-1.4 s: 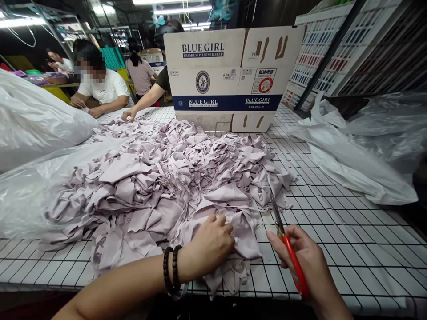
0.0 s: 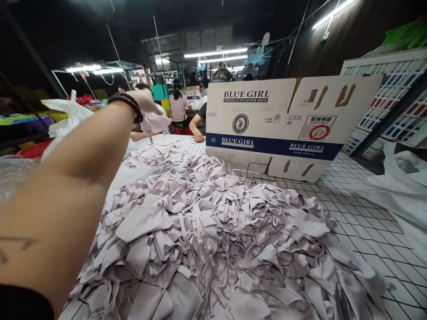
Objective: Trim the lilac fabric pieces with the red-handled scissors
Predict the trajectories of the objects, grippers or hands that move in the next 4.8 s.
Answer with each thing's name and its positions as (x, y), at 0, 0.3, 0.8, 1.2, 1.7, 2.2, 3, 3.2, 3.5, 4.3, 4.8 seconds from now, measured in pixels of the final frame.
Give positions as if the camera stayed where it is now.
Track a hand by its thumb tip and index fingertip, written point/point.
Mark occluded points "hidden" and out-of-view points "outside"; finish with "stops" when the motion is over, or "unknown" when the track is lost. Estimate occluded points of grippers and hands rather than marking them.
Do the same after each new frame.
red and yellow handled scissors: hidden hidden outside outside outside outside outside outside (288, 281) outside outside
lilac fabric piece with straps: hidden hidden (238, 316) (243, 308) outside outside outside hidden outside outside outside

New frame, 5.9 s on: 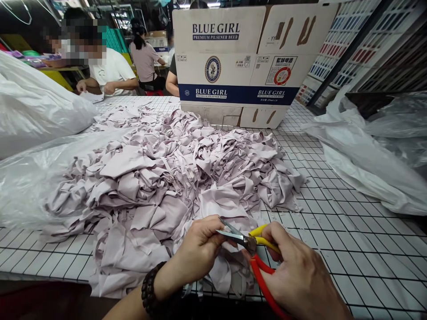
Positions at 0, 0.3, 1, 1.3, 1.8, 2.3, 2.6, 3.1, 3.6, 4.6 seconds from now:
red and yellow handled scissors: (252, 247) (253, 248) (253, 249) (285, 236) (256, 231) (280, 232) (289, 240) (305, 204) (293, 197) (229, 199)
lilac fabric piece with straps: (222, 209) (222, 207) (221, 207) (229, 220) (215, 227) (227, 217) (236, 222) (253, 233) (240, 232) (221, 236)
left hand: (230, 232)/(236, 250) (229, 232)/(236, 250) (231, 230)/(230, 254) (217, 226)/(214, 248) (183, 226)/(178, 236) (247, 230)/(243, 239) (239, 233)/(243, 219) (266, 234)/(261, 224) (248, 158)/(265, 164) (189, 201)/(203, 197)
right hand: (254, 251)/(264, 248) (247, 250)/(268, 253) (248, 251)/(272, 255) (265, 233)/(281, 234) (242, 234)/(259, 229) (259, 234)/(271, 228) (261, 243)/(274, 232) (283, 222)/(283, 202) (260, 198)/(274, 185) (211, 213)/(224, 197)

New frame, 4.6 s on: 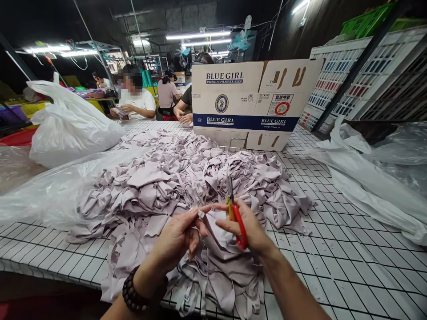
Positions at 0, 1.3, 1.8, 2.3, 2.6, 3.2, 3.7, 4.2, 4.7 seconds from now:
red and yellow handled scissors: (234, 211) (235, 214) (259, 228) (251, 185) (241, 218) (270, 242) (257, 242) (255, 244) (256, 248)
lilac fabric piece with straps: (225, 244) (233, 246) (244, 251) (233, 232) (229, 248) (231, 253) (229, 256) (228, 259) (228, 261)
left hand: (199, 209)/(210, 208) (235, 251)/(237, 268) (243, 212)/(254, 223) (230, 219)/(240, 233) (226, 214)/(228, 231) (230, 226)/(240, 231) (230, 233)/(233, 244) (229, 234)/(232, 247) (230, 237)/(233, 250)
right hand: (217, 221)/(229, 209) (232, 232)/(233, 212) (242, 232)/(252, 219) (238, 202)/(245, 186) (232, 231)/(241, 218) (265, 247)/(275, 235) (253, 247)/(262, 239) (252, 248)/(266, 245) (253, 253)/(270, 253)

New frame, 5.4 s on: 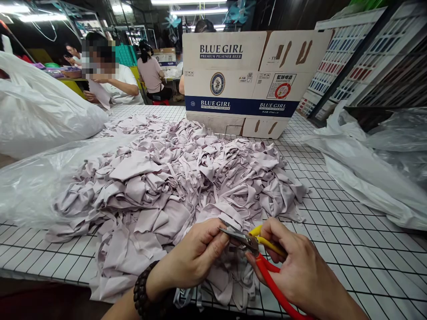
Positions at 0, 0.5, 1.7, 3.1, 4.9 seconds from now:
red and yellow handled scissors: (255, 246) (255, 248) (227, 239) (276, 203) hidden
lilac fabric piece with straps: (225, 262) (225, 262) (199, 245) (230, 232) (165, 187)
left hand: (227, 235)/(236, 250) (227, 235)/(236, 250) (178, 208)/(180, 224) (219, 253)/(225, 240) (168, 165)/(165, 169)
right hand: (250, 252)/(273, 254) (250, 254)/(276, 255) (218, 239)/(237, 231) (263, 210)/(277, 200) unknown

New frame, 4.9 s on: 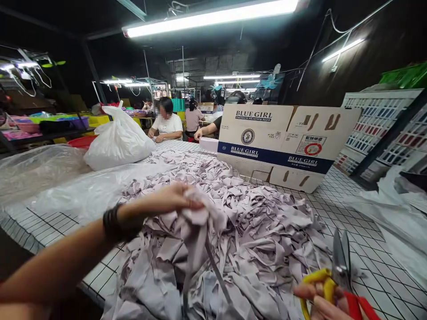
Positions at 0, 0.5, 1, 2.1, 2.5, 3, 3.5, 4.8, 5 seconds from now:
red and yellow handled scissors: hidden hidden hidden outside outside (384, 311) (356, 277) (254, 294) (258, 302)
lilac fabric piece with straps: (200, 220) (179, 134) hidden hidden hidden hidden hidden hidden hidden
lilac fabric piece with straps: hidden hidden (242, 291) (278, 315) (297, 318) (275, 286) (272, 292) (257, 274) (256, 269)
left hand: (206, 203)/(201, 204) (208, 145)/(200, 141) (212, 261)/(211, 255) (208, 253)/(205, 244) (254, 304)/(261, 302) (234, 242)/(237, 240) (233, 237)/(230, 229) (240, 299)/(235, 311) (247, 298)/(246, 317)

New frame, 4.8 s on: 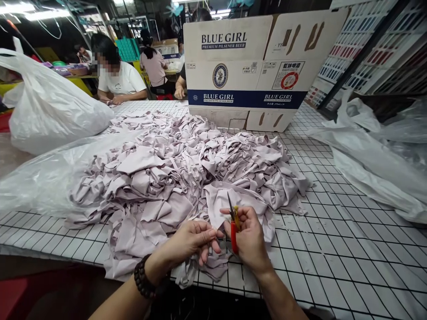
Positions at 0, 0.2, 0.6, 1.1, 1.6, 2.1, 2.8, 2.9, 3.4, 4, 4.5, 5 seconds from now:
red and yellow handled scissors: (234, 223) (236, 228) (244, 221) (254, 238) (250, 238) (248, 238) (249, 238) (249, 239) (285, 262) (286, 267) (281, 272) (278, 259)
lilac fabric piece with straps: (235, 209) (234, 206) (237, 205) (238, 207) (234, 205) (235, 205) (236, 205) (235, 205) (233, 216) (234, 221) (235, 218) (234, 216)
left hand: (220, 231)/(219, 239) (226, 229)/(227, 240) (230, 216)/(232, 229) (233, 215)/(231, 229) (232, 221)/(229, 236) (232, 220)/(227, 233) (231, 219)/(230, 232) (231, 218)/(229, 230) (203, 220)/(200, 218) (254, 253)/(253, 270) (262, 259)/(262, 280) (258, 245)/(257, 257)
right hand: (220, 226)/(235, 218) (220, 228)/(236, 221) (224, 221)/(240, 219) (246, 244)/(266, 241) (245, 240)/(262, 239) (243, 239)/(262, 241) (243, 239)/(262, 244) (242, 239)/(263, 245) (269, 263)/(288, 262) (267, 261)/(284, 263) (259, 262)/(274, 262) (263, 254)/(278, 249)

